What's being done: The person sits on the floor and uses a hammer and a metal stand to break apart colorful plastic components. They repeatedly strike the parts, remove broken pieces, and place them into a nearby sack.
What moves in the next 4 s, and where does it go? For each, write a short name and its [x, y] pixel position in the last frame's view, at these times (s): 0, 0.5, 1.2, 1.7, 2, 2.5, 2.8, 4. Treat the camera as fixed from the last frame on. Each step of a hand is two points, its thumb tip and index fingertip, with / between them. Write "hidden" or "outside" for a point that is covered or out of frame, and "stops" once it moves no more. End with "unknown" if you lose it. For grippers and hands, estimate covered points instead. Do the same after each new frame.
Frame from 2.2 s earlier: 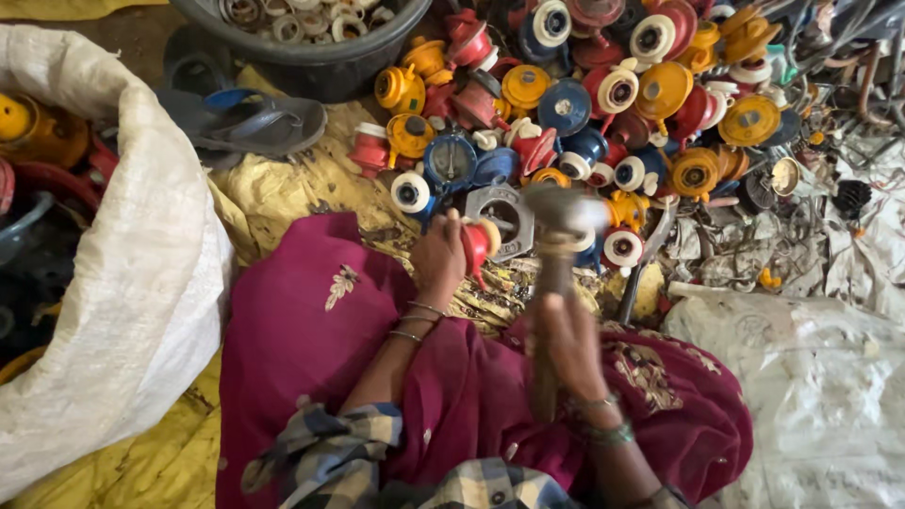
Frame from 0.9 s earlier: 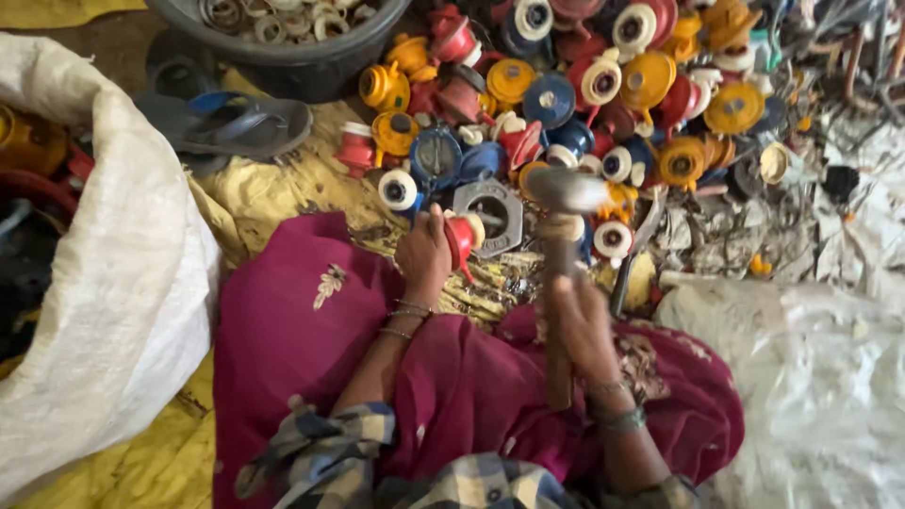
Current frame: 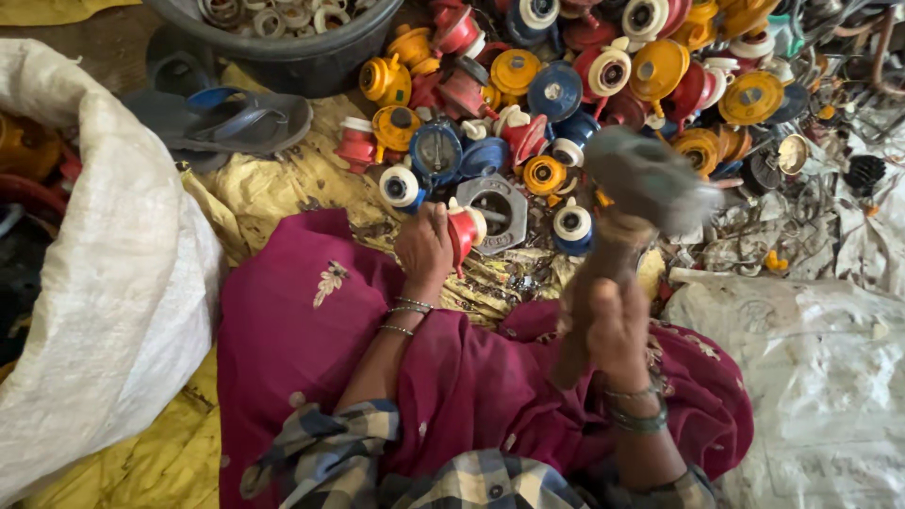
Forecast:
hammer with wooden handle: [619, 240] [632, 237] [582, 244] [601, 257] [534, 270] [591, 260] [556, 258] [533, 274]
red regulator with white cap: [464, 230] [459, 228] [446, 229] [454, 228] stops
left hand: [444, 205]/[440, 214] [438, 203]/[433, 216] [414, 197]/[428, 205] [412, 192]/[430, 220] [420, 196]/[422, 204] [417, 195]/[431, 215] [420, 194]/[431, 213] [420, 202]/[431, 219]
right hand: [598, 281]/[575, 283] [617, 278]/[596, 271] [571, 264]/[562, 265] [575, 299]/[562, 295] [525, 272]/[524, 278] [560, 290]/[549, 292] [555, 282]/[548, 284] [530, 279]/[531, 296]

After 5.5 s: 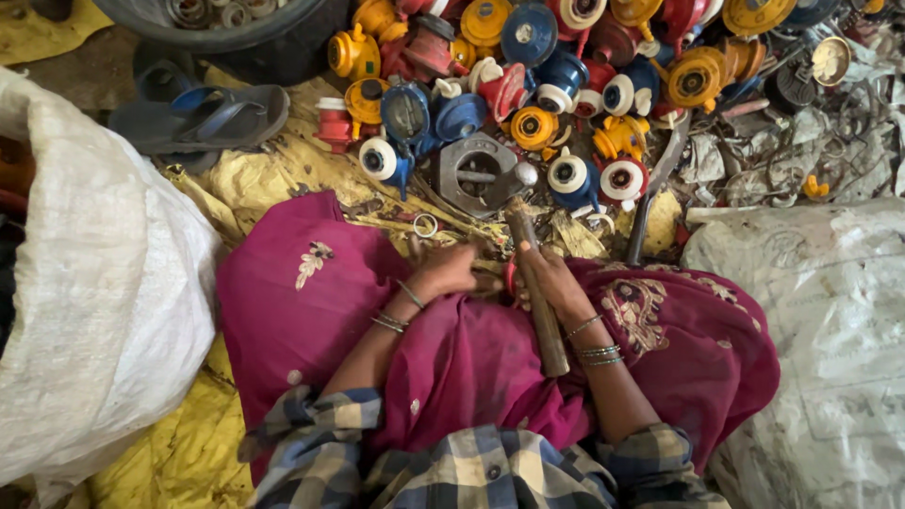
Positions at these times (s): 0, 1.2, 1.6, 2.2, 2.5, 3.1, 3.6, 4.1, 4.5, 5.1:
hammer with wooden handle: [529, 254] [539, 250] [540, 258] [534, 252] [521, 254] [509, 250] [499, 247] [618, 202] [534, 233] [517, 242]
red regulator with white cap: [506, 276] [487, 271] [484, 269] [433, 196] [440, 202] [442, 205] [442, 202] [438, 206] stops
left hand: [497, 291]/[483, 251] [485, 292]/[477, 260] [483, 287]/[477, 248] [452, 227]/[411, 170] [448, 224]/[415, 185] [445, 222]/[419, 197] [443, 231]/[415, 209] [438, 230]/[417, 205] [433, 215]/[419, 204] [440, 234]/[430, 219]
right hand: [526, 246]/[518, 261] [545, 236]/[526, 259] [545, 240]/[524, 262] [539, 238]/[520, 258] [512, 265]/[519, 259] [491, 259]/[496, 260] [492, 253]/[496, 250] [557, 254]/[554, 242] [525, 244]/[525, 250] [503, 247]/[514, 253]

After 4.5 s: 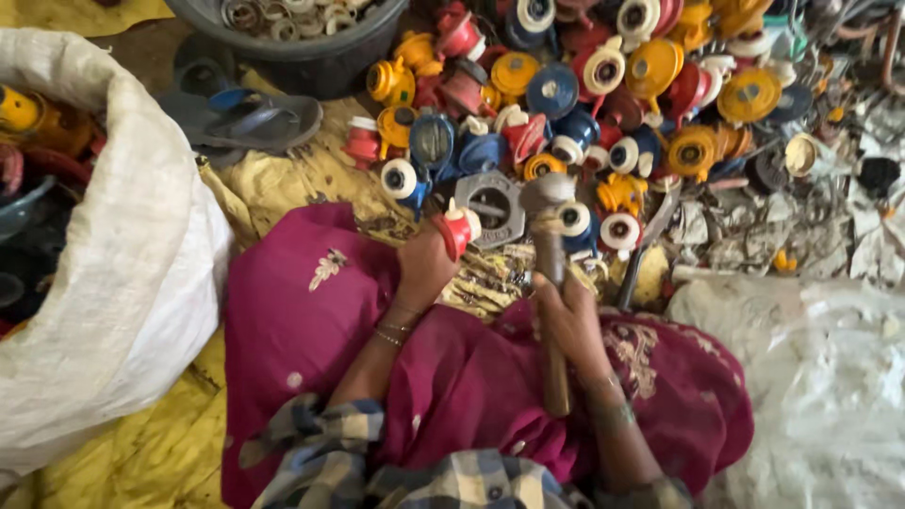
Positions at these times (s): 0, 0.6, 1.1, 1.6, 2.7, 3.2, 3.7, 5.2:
hammer with wooden handle: [550, 269] [531, 276] [518, 278] [685, 219] [544, 267] [527, 261] [554, 280] [525, 256]
left hand: [451, 242]/[439, 231] [456, 261]/[449, 245] [456, 257]/[443, 241] [453, 261]/[439, 237] [454, 251]/[449, 234] [459, 255]/[452, 251] [473, 247]/[448, 220] [427, 205]/[423, 211]
right hand: [541, 278]/[540, 285] [518, 279]/[526, 287] [508, 286]/[521, 283] [623, 280]/[606, 280] [538, 273]/[551, 279] [515, 277]/[527, 268] [552, 276]/[547, 296] [510, 267]/[528, 267]

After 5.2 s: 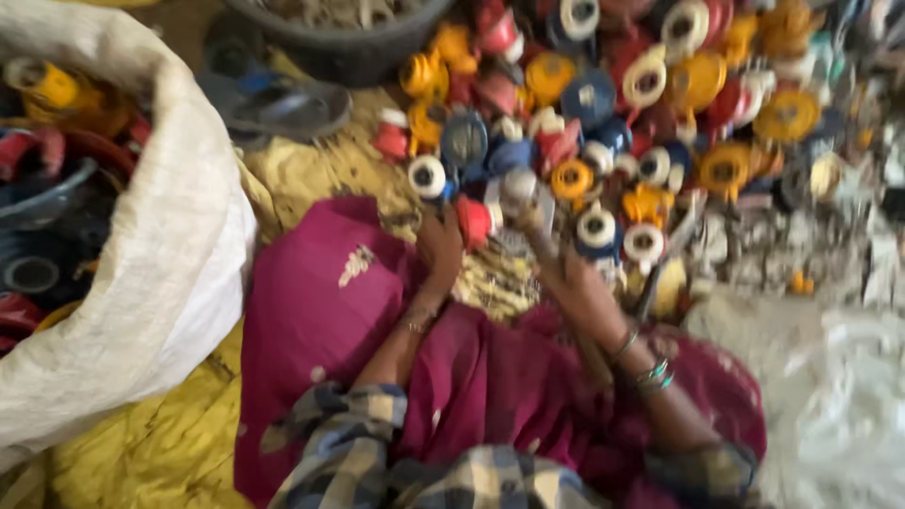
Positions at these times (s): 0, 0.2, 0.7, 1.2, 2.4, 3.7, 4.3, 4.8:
hammer with wooden handle: [549, 262] [617, 212] [562, 251] [553, 266] [589, 276] [572, 301] stops
left hand: [450, 203]/[444, 208] [451, 203]/[446, 212] [453, 200]/[449, 216] [470, 205]/[464, 220] [450, 207]/[448, 213] [458, 201]/[447, 216] [458, 202]/[446, 207] [458, 207]/[445, 217]
right hand: [533, 272]/[550, 272] [601, 267]/[602, 270] [558, 277]/[572, 279] [547, 282]/[557, 278] [595, 277]/[576, 297] [511, 248]/[518, 209] [521, 292]/[518, 266] outside

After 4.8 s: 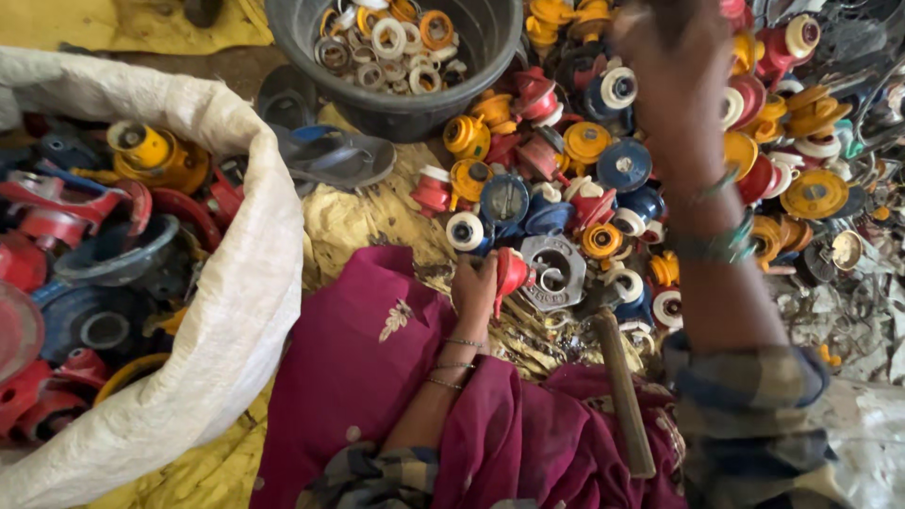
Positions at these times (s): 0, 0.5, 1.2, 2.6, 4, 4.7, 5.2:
red regulator with white cap: [509, 273] [511, 265] [509, 271] [501, 249] [514, 269] [528, 280] [514, 270]
left hand: [495, 254]/[482, 262] [506, 246]/[489, 265] [516, 259]/[487, 260] [502, 235]/[483, 245] [510, 251]/[511, 243] [548, 294]/[536, 268] [507, 255]/[506, 248]
right hand: [618, 51]/[620, 27] [561, 296]/[560, 256] [614, 172]/[617, 161] [526, 318]/[505, 309] [687, 306]/[691, 303] [663, 323]/[670, 311] [658, 330]/[667, 320]

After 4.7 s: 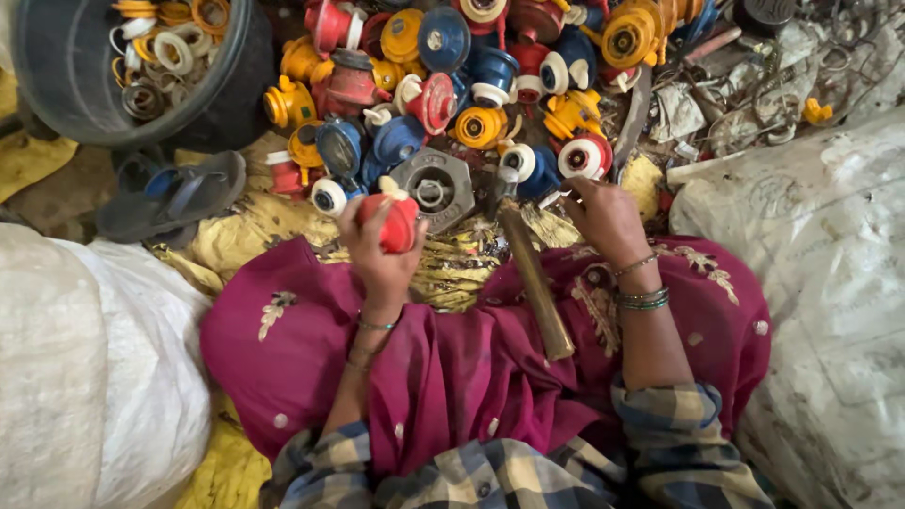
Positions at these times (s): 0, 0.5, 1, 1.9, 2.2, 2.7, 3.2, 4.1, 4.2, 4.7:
hammer with wooden handle: [527, 262] [527, 262] [527, 262] [527, 261] [524, 260] [477, 253] [441, 260] [483, 240] [460, 239] [450, 251]
red regulator with white cap: [390, 222] [391, 213] [410, 225] [395, 217] [399, 221] [403, 213] [400, 220] [402, 214] [400, 216] [401, 221]
left hand: [423, 226]/[389, 207] [370, 202]/[377, 193] [395, 212]/[389, 201] [359, 197]/[379, 218] [369, 194]/[375, 208] [380, 193]/[380, 210] [376, 192]/[379, 210] [373, 187]/[379, 206] [372, 188]/[376, 208] [377, 188]/[384, 214]
right hand: [561, 200]/[566, 185] [561, 209]/[569, 194] [549, 223]/[557, 211] [525, 253]/[523, 259] [522, 248]/[521, 255] [493, 279]/[503, 267] [458, 271]/[470, 251] [511, 266]/[517, 244] [491, 275]/[493, 244] [465, 260]/[476, 252]

